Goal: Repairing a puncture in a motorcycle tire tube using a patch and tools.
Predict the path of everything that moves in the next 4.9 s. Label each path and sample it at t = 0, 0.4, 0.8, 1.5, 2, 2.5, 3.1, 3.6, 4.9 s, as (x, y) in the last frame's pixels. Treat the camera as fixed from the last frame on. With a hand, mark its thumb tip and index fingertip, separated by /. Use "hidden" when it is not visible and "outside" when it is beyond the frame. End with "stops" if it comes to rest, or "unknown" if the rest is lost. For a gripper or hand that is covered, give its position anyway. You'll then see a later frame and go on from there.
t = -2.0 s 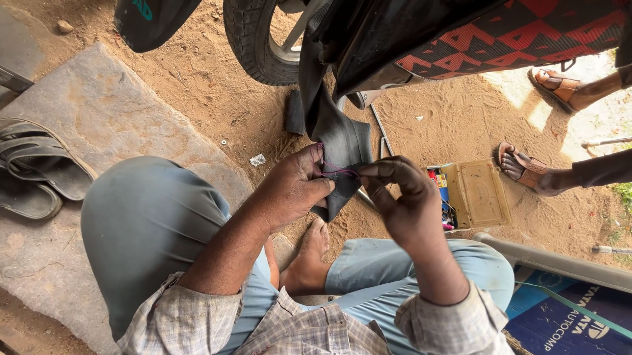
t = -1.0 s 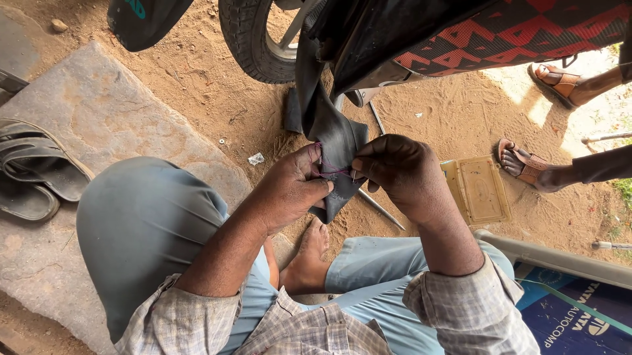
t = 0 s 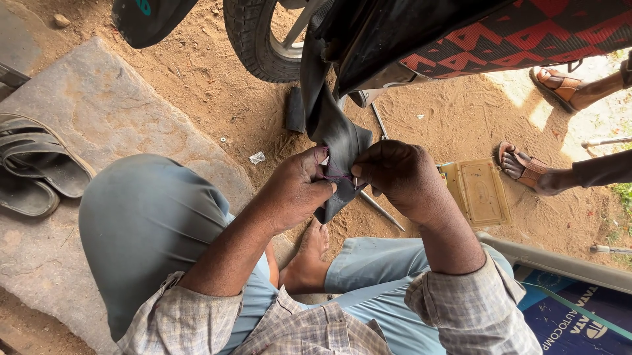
black rubber inner tube: (340, 141) (337, 140) (340, 143) (332, 138) (327, 137) (336, 134) (331, 128) (321, 124) (319, 119)
needle with purple thread: (354, 178) (348, 179) (351, 187) (360, 191) (349, 182) (347, 179) (352, 185) (417, 225) (368, 241)
left hand: (333, 186)/(339, 168) (331, 183)/(340, 167) (344, 172)/(348, 168) (332, 160)/(335, 157) (323, 155)/(330, 153) (329, 155)/(337, 149) (323, 152)/(331, 145) (313, 144)/(321, 139) (306, 130)/(317, 134)
right hand: (356, 169)/(358, 168) (352, 186)/(354, 175) (352, 203)/(355, 198) (371, 208)/(370, 204) (368, 197)/(362, 193) (345, 195)/(348, 187) (358, 207)/(358, 207) (431, 228)/(431, 226) (381, 259)/(376, 259)

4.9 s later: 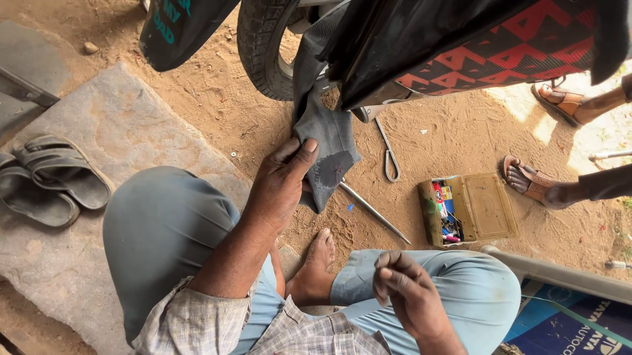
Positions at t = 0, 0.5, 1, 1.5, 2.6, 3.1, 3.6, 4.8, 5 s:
black rubber inner tube: (326, 134) (350, 148) stops
needle with purple thread: (373, 251) (367, 197) (365, 184) (366, 180) (352, 208) (362, 193) (354, 194) stops
left hand: (313, 144)/(324, 147) (340, 180)/(349, 174) (335, 184)/(342, 167) (336, 184)/(342, 176) (334, 185)/(346, 171) (335, 183)/(342, 172) (336, 185)/(345, 174) stops
right hand: (386, 270)/(381, 270) (378, 199)/(376, 193) (378, 193)/(371, 181) (376, 186)/(367, 176) (362, 206)/(362, 202) (368, 199)/(371, 192) (355, 202)/(351, 201) stops

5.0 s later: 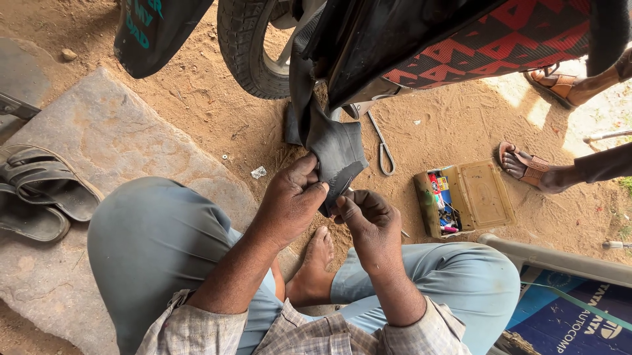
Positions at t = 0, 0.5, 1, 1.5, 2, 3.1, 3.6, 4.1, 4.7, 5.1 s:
needle with purple thread: (342, 194) (343, 196) (345, 191) (346, 189) (352, 179) (386, 159) (418, 171) (357, 195) (352, 190) (349, 196)
left hand: (325, 186)/(335, 168) (326, 187)/(337, 172) (326, 185)/(338, 166) (325, 185)/(336, 168) (326, 187)/(337, 168) (336, 197)/(340, 181) (325, 189)/(336, 174) (325, 187)/(337, 173) (326, 189)/(332, 183) (325, 188)/(334, 178)
right hand: (341, 201)/(338, 202) (336, 205)/(336, 209) (338, 202)/(336, 206) (337, 201)/(337, 205) (350, 194)/(351, 194) (397, 160)/(393, 163) (474, 163)/(465, 153) (368, 198)/(369, 193) (364, 201)/(362, 193) (360, 208)/(356, 200)

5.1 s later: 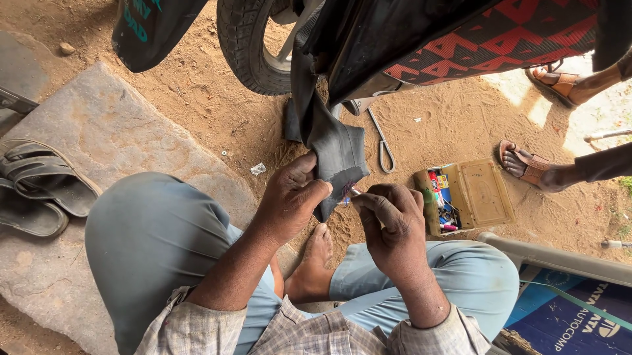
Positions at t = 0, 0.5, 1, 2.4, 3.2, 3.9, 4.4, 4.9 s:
black rubber inner tube: (336, 145) (334, 144) (329, 143) (313, 125) (307, 123) (324, 132) (295, 147) (403, 120)
needle with purple thread: (351, 194) (348, 201) (352, 208) (361, 258) (427, 248) (415, 239) (405, 225) hidden
left hand: (327, 186)/(336, 176) (324, 185)/(334, 177) (323, 165)/(328, 172) (300, 143)/(306, 148) (289, 135)/(302, 139) (297, 136)/(307, 136) (260, 143)/(268, 145) (416, 241)/(425, 196)
right hand: (361, 206)/(357, 198) (350, 217)/(352, 205) (366, 228)/(361, 218) (388, 279)/(377, 277) (475, 271)/(459, 262) (452, 261)/(437, 254) (419, 257)/(414, 250) (445, 223)/(439, 216)

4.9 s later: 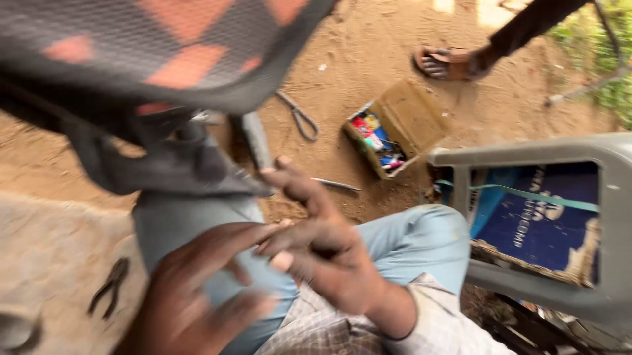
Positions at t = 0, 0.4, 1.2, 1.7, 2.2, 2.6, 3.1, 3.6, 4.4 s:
left hand: (260, 298)/(260, 235) (224, 252)/(231, 241) (127, 180)/(130, 181) (131, 206)/(131, 211) (26, 346)/outside outside outside outside outside
right hand: (276, 268)/(270, 262) (372, 185)/(354, 134) (380, 281)/(383, 279) (317, 204)/(319, 199) (218, 191)/(212, 187) (134, 142)/(117, 145) unknown

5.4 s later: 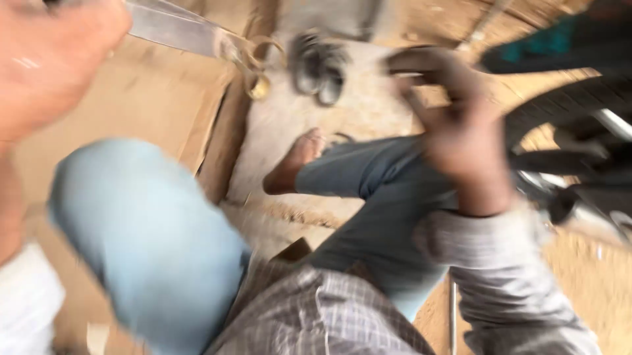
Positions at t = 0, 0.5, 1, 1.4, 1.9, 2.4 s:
large brass-handled scissors: (150, 227) (460, 92) (623, 185) (602, 250) (601, 265) (594, 281)
right hand: (391, 85)/(391, 69) (466, 147)/(492, 116) (610, 228)/outside (563, 272)/(561, 285) (577, 274)/(559, 283) (556, 293)/(558, 304)

